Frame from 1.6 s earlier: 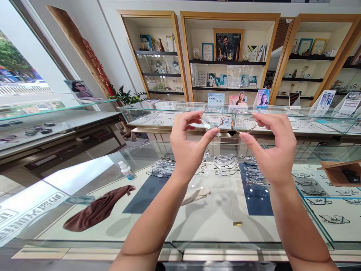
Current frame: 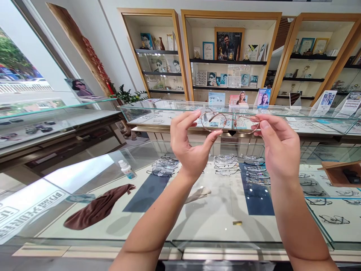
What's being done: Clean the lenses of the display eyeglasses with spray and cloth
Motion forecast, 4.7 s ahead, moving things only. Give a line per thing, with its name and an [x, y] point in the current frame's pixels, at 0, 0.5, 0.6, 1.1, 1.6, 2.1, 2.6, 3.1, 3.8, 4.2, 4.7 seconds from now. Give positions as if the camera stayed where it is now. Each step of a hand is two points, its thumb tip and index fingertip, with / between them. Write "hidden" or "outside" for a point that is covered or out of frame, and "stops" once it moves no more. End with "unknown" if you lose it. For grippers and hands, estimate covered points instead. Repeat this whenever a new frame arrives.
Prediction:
thin metal-framed eyeglasses: [230, 121] [231, 122] [231, 122] [228, 123] [229, 123] [238, 140] [244, 128] [227, 178] [228, 181] stops
left hand: [221, 132]/[201, 114] [222, 131]/[203, 111] [222, 131]/[203, 110] [218, 129]/[201, 111] [215, 130]/[199, 108] [224, 131]/[228, 134] [218, 126]/[220, 128] [208, 129]/[203, 118] [223, 153]/[222, 156] [223, 165]/[221, 168] [225, 162]/[226, 165]
right hand: [260, 122]/[254, 117] [260, 122]/[257, 119] [259, 121]/[257, 119] [255, 123]/[255, 120] [262, 121]/[253, 119] [233, 143]/[228, 129] [237, 136]/[238, 137] [231, 181]/[234, 183] [233, 168]/[228, 167] [230, 166]/[229, 162] [229, 163]/[231, 159]

